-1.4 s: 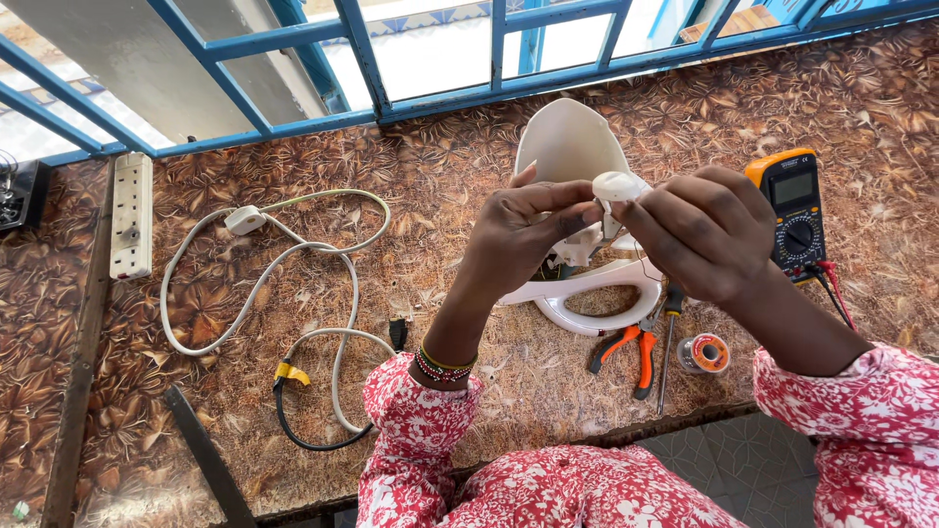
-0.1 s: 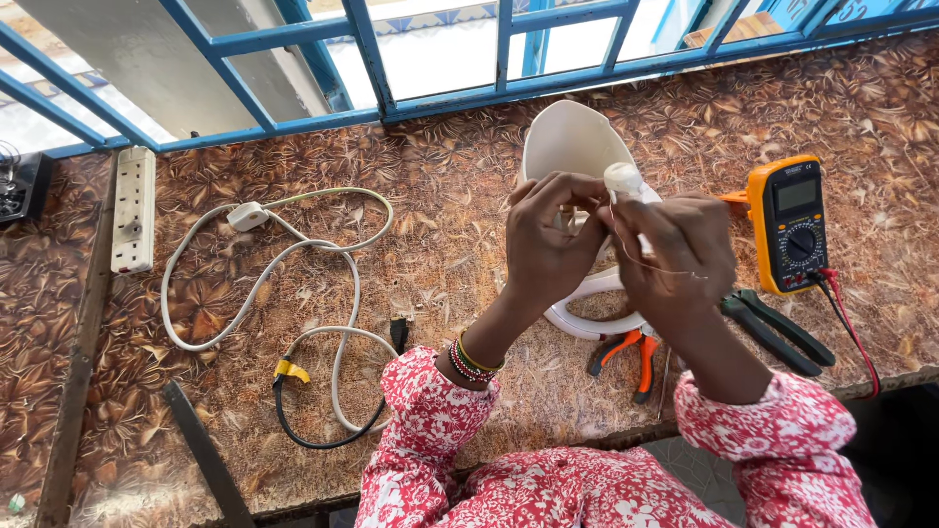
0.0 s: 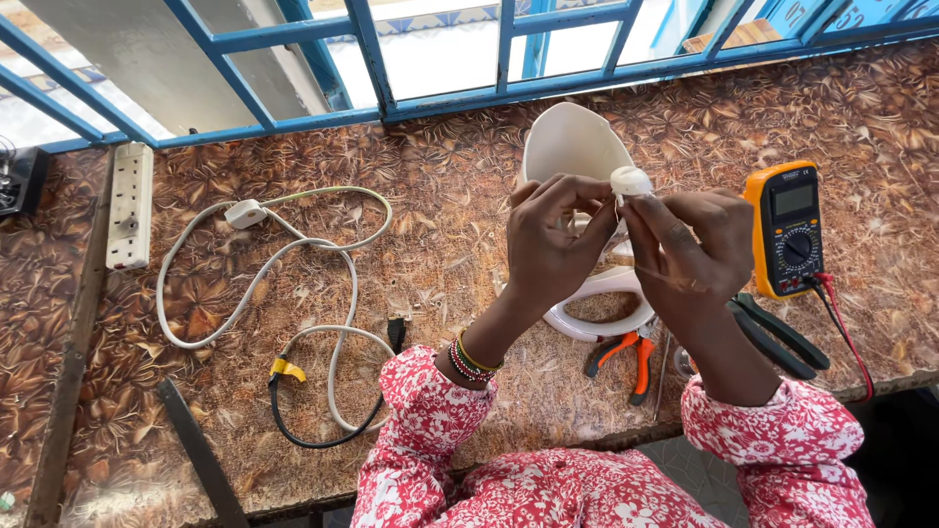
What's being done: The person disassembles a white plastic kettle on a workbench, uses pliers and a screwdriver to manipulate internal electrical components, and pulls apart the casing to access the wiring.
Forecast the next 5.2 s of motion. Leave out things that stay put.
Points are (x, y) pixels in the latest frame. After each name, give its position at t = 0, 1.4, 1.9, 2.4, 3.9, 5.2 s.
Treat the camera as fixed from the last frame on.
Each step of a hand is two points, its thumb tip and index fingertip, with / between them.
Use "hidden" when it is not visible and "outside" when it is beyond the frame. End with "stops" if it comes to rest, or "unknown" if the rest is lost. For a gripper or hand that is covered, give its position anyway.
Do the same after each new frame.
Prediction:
white plastic kettle: (584, 208) (599, 215) (617, 217) (610, 215) (596, 208) (599, 208)
orange-handled needle-nose pliers: (628, 351) (628, 351) (637, 342) (812, 360) (707, 253) (708, 279)
left hand: (614, 206)/(612, 192) (617, 202)/(603, 192) (631, 203)/(611, 206) (634, 195)/(616, 196) (637, 195)/(629, 198) (648, 199)/(644, 199)
right hand: (619, 200)/(636, 197) (695, 267)/(691, 290) (582, 356)/(637, 352) (836, 413)/(774, 390) (682, 266)/(714, 271) (689, 286)/(694, 309)

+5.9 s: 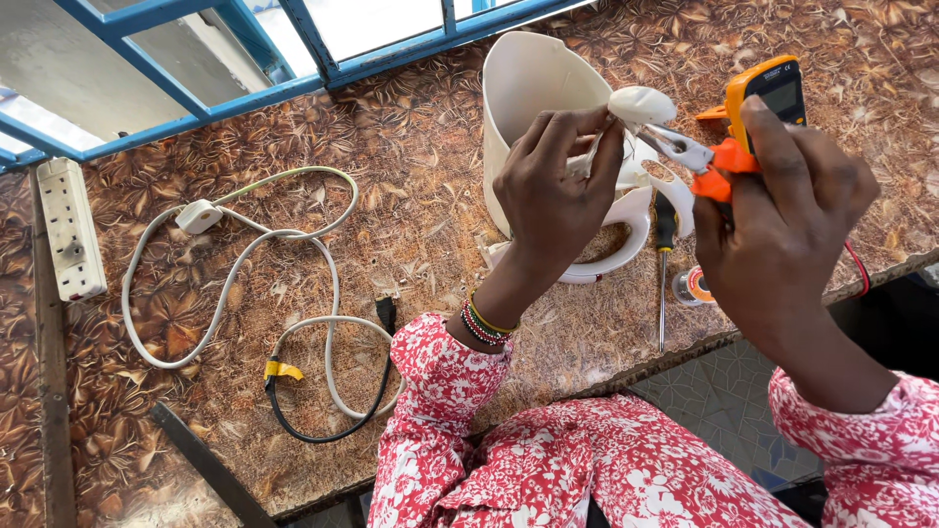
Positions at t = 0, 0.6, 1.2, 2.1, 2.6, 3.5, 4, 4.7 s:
white plastic kettle: (565, 151) (562, 150) (562, 152) (564, 167) (563, 167) (573, 172) stops
orange-handled needle-nose pliers: (714, 166) (713, 157) (724, 152) (691, 190) (706, 181) (708, 164) (695, 185) (751, 150)
left hand: (615, 125)/(606, 127) (612, 124)/(603, 126) (614, 124)/(605, 125) (612, 129)/(624, 90) (599, 125)/(616, 88) stops
right hand: (708, 175)/(736, 171) (713, 153)/(731, 161) (723, 142)/(756, 162) (668, 216)/(686, 234) (683, 221)/(708, 201) (703, 165)/(735, 177) (660, 213)/(715, 211) (762, 157)/(792, 147)

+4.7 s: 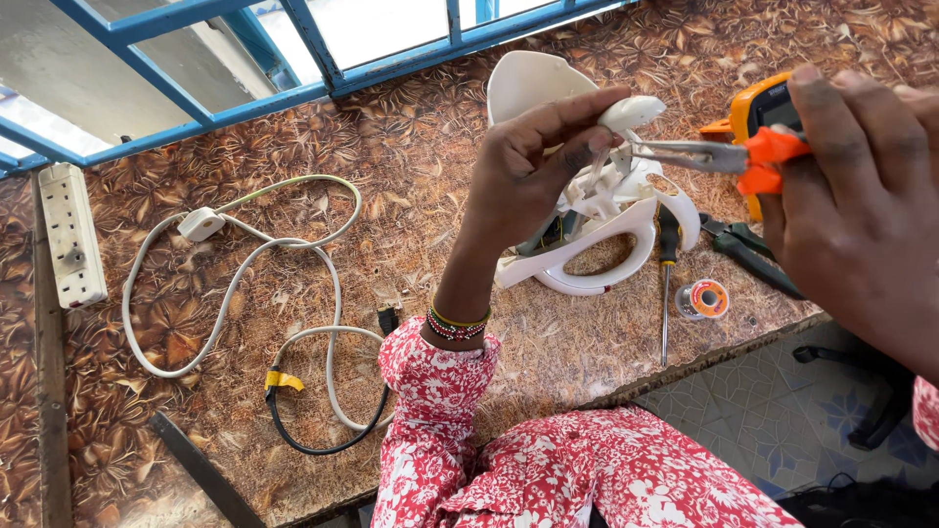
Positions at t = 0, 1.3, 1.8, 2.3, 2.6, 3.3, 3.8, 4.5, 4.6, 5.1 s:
orange-handled needle-nose pliers: (756, 158) (727, 148) (743, 143) (740, 143) (734, 172) (770, 133) (758, 139) (741, 147) stops
right hand: (767, 165)/(797, 155) (718, 155)/(774, 161) (750, 133)/(795, 126) (760, 137)/(794, 140) (725, 176)/(784, 183) (830, 110)/(835, 46) unknown

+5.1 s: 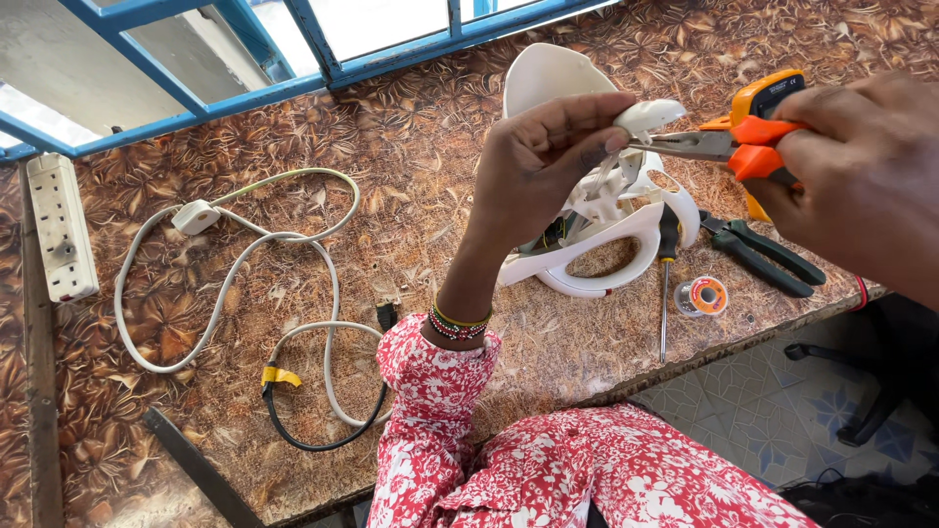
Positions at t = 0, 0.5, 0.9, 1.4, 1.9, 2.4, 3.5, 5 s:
white plastic kettle: (584, 176) (603, 163) (615, 160) (613, 170) (600, 170) (592, 172) stops
orange-handled needle-nose pliers: (745, 147) (633, 363) (573, 337) stops
dark green-handled wire cutters: (757, 251) (757, 251) (757, 251) (781, 243) (686, 183) (680, 163) (731, 179) hidden
left hand: (620, 143)/(627, 101) (622, 131)/(632, 100) (621, 144)/(627, 148) (620, 150)/(629, 132) (615, 136)/(620, 114) (612, 131)/(620, 114) (605, 134)/(616, 108) (599, 219)/(616, 160)
right hand: (741, 162)/(790, 160) (643, 386)/(645, 373) (636, 333)/(635, 319) (771, 264)/(777, 253) (666, 204)/(698, 210) (666, 170)/(687, 169) (695, 195)/(716, 183) (641, 189)/(639, 179)

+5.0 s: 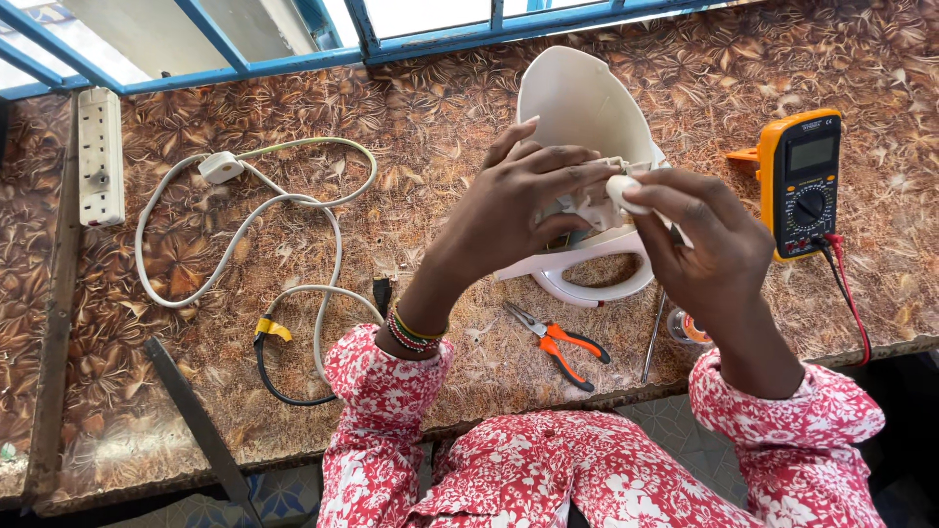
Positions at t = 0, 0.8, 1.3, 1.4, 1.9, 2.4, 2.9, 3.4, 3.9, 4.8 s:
white plastic kettle: (587, 176) (585, 141) (582, 139) (584, 140) (583, 138) (595, 134) (571, 160) (587, 165) (603, 175) (600, 155)
left hand: (593, 227)/(617, 171) (623, 179)/(618, 129) (629, 172)/(639, 124) (630, 170)/(643, 124) (631, 172)/(642, 124) (608, 165)/(623, 119) (524, 184)/(541, 145) (519, 203)/(496, 142) (534, 175)/(520, 141) (531, 164)/(516, 132)
right hand: (634, 202)/(632, 192) (661, 179)/(689, 165) (663, 180)/(683, 152) (662, 179)/(684, 152) (662, 182)/(684, 153) (636, 194)/(664, 162) (571, 201)/(584, 174) (534, 216)/(535, 142) (543, 139)/(550, 93) (531, 139)/(519, 119)

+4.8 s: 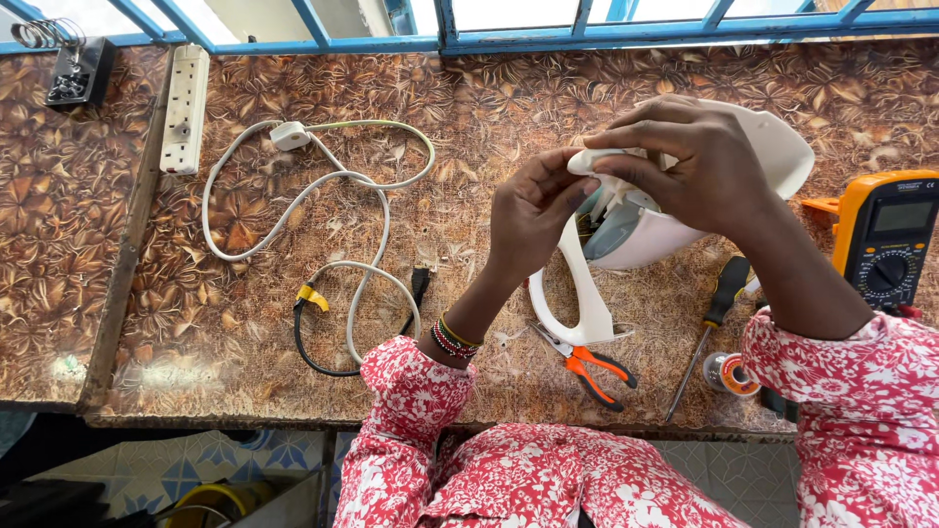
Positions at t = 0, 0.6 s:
left hand: (594, 187)/(584, 152) (599, 210)/(593, 166)
right hand: (600, 164)/(591, 143) (665, 186)/(669, 158)

